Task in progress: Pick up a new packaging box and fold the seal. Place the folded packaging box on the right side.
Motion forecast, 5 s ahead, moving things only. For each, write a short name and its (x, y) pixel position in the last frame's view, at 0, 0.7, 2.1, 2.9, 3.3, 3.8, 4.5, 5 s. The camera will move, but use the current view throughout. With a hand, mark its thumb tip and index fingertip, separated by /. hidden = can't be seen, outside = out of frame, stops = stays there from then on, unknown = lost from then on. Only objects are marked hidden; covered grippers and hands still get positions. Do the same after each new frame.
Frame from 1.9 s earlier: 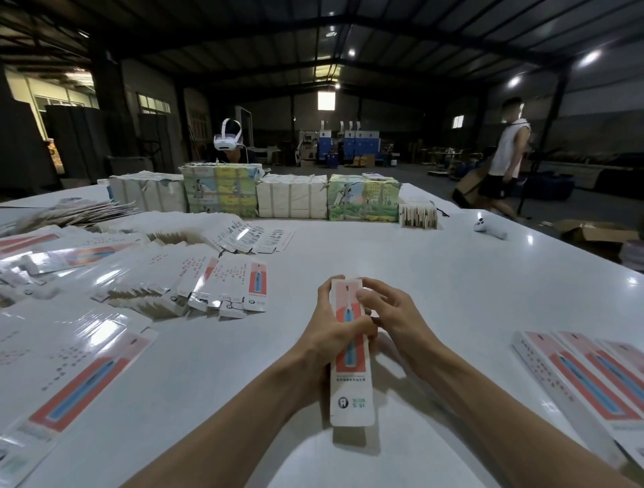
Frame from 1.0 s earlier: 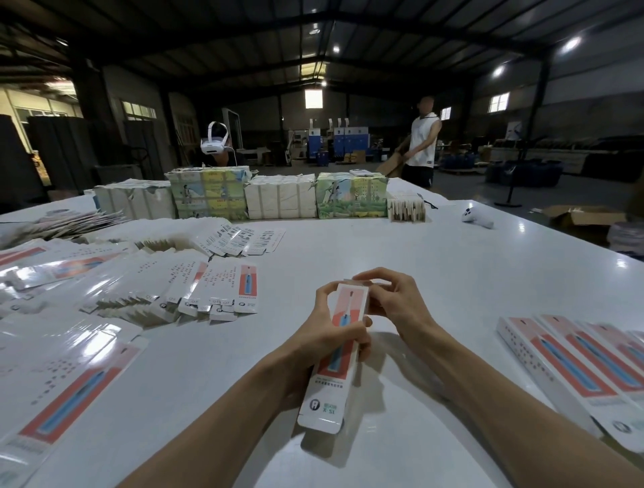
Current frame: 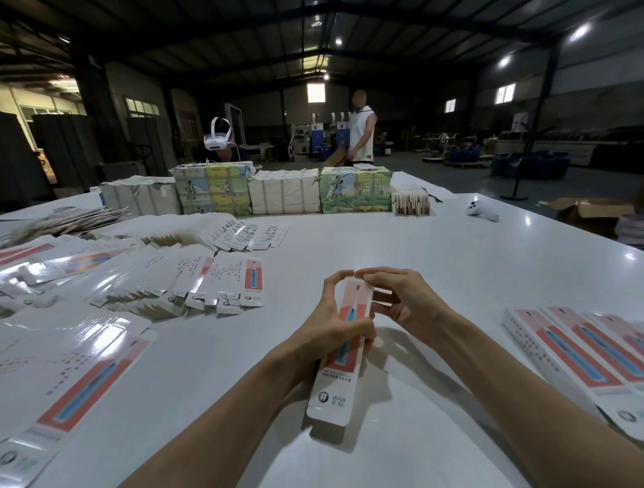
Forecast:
white and red packaging box: (343, 349) (350, 344) (618, 384) (561, 360) stops
white and red packaging box: (68, 392) (68, 392) (68, 392) (68, 392) (6, 416) (18, 394) (266, 335) (327, 349)
left hand: (376, 327)/(354, 274) (369, 299)/(342, 274) (355, 310)/(371, 306) (156, 339)/(130, 310) (129, 344)/(71, 326) (114, 323)/(90, 327) (275, 272)/(295, 292) (307, 275)/(338, 307)
right hand: (368, 279)/(356, 278) (355, 277)/(353, 268) (519, 342)/(524, 309) (322, 325)/(320, 324) (323, 326)/(319, 333) (320, 330)/(316, 337) (344, 279)/(336, 266) (338, 286)/(332, 277)

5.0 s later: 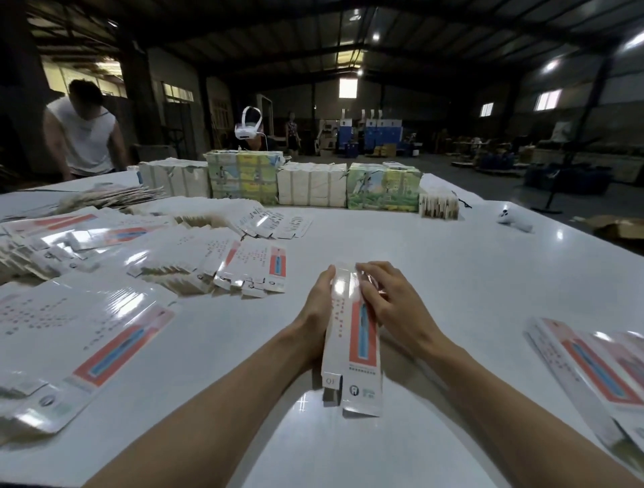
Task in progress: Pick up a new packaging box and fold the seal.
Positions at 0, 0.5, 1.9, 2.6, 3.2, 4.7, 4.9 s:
white and red packaging box: (353, 337) (347, 341) (347, 316) (376, 317) (361, 325) (365, 339) (366, 340)
left hand: (334, 266)/(362, 300) (343, 265)/(374, 296) (350, 268)/(367, 294) (402, 301)/(354, 245) (387, 314)/(360, 267) (397, 331)/(375, 265) (397, 329)/(376, 267)
right hand: (363, 279)/(357, 270) (367, 269)/(367, 290) (361, 267)/(370, 257) (380, 261)/(383, 250) (381, 260)/(375, 269) (394, 274)/(384, 278) (393, 275)/(383, 278)

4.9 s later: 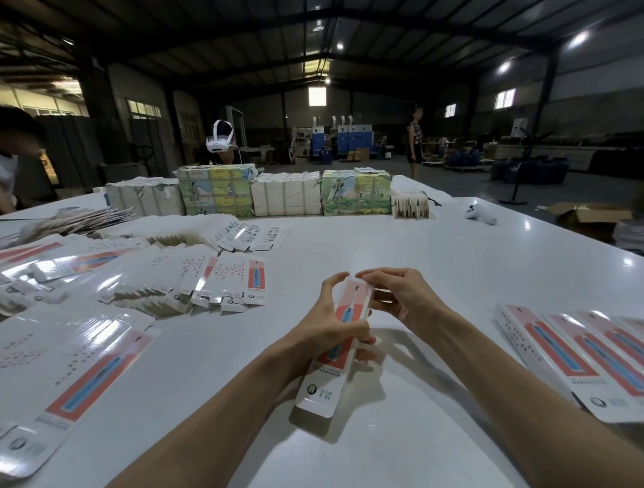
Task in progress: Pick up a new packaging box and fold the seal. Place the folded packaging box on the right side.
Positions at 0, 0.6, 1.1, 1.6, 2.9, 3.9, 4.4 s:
white and red packaging box: (337, 343) (324, 341) (335, 338) (335, 312) (538, 340) stops
white and red packaging box: (74, 382) (74, 382) (74, 382) (74, 382) (74, 382) (60, 385) (154, 336)
left hand: (374, 329)/(351, 272) (365, 322)/(343, 276) (369, 309)/(338, 273) (316, 259)/(349, 273) (327, 300)/(334, 296) (138, 330)/(88, 320) (194, 272)/(180, 295)
right hand: (367, 278)/(358, 281) (355, 280)/(349, 279) (354, 278)/(348, 269) (325, 327)/(339, 294) (349, 297)/(348, 291) (348, 311)/(335, 311) (347, 307)/(335, 311)

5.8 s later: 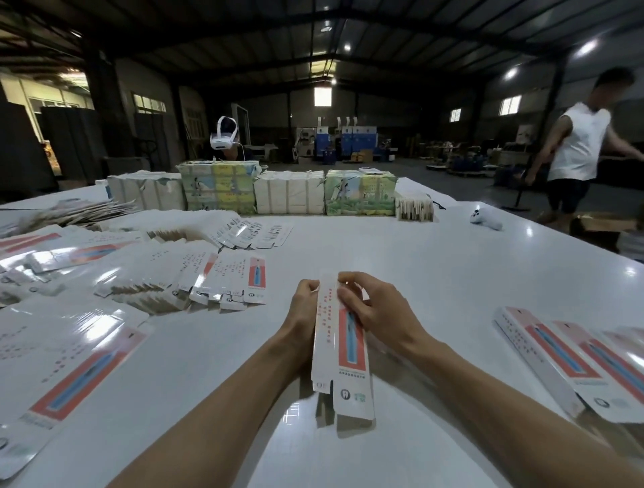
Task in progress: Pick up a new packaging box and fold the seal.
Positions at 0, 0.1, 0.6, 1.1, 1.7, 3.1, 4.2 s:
white and red packaging box: (342, 342) (339, 339) (335, 349) (336, 335) (349, 330) (345, 335) (348, 338)
left hand: (323, 280)/(334, 293) (323, 279)/(336, 295) (340, 280)/(356, 303) (361, 269)/(371, 303) (335, 273)/(351, 288) (381, 320)/(354, 266) (384, 333)/(359, 272)
right hand: (341, 289)/(340, 282) (342, 288)/(341, 280) (355, 275)/(359, 299) (361, 262)/(348, 275) (357, 266)/(366, 258) (379, 270)/(375, 263) (379, 277)/(372, 276)

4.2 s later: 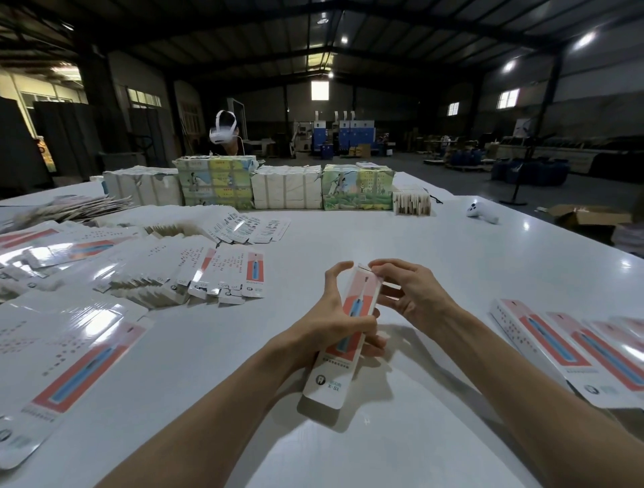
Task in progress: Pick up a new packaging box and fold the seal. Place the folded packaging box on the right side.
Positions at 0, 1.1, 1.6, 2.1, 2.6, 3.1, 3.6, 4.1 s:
white and red packaging box: (345, 330) (337, 328) (349, 312) (497, 332) (565, 355) (560, 344) hidden hidden
white and red packaging box: (64, 374) (64, 374) (64, 374) (64, 374) (64, 374) (64, 374) (51, 379) (55, 361)
left hand: (381, 325)/(356, 265) (369, 314)/(343, 266) (330, 259)/(329, 257) (364, 313)/(384, 310) (365, 316)/(386, 315) (310, 295)/(316, 291) (124, 336)/(63, 307) (120, 311)/(97, 311)
right hand: (376, 270)/(369, 270) (360, 272)/(358, 273) (336, 290)/(341, 276) (470, 331)/(475, 291) (518, 328)/(522, 300) (356, 300)/(350, 289) (360, 304)/(349, 300) (357, 307)/(348, 306)

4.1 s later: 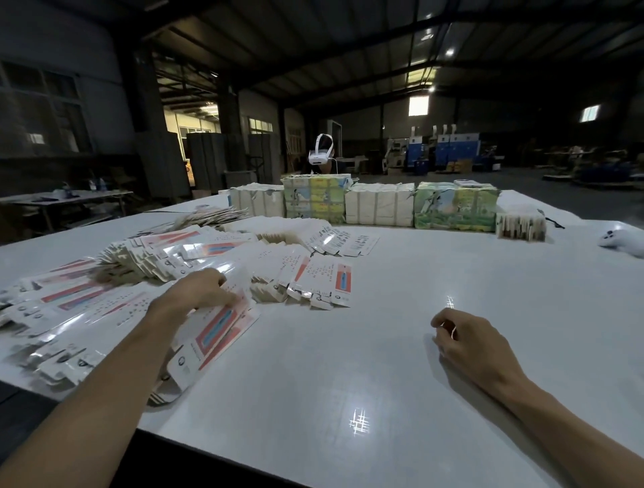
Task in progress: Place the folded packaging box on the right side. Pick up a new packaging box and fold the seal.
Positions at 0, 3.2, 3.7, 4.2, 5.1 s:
white and red packaging box: (206, 327) (439, 324) (431, 332) (457, 342) (445, 342)
right hand: (444, 331)/(434, 328) (461, 285)/(465, 273) (445, 300)/(449, 288) (475, 292)/(463, 289) (475, 295)/(464, 293)

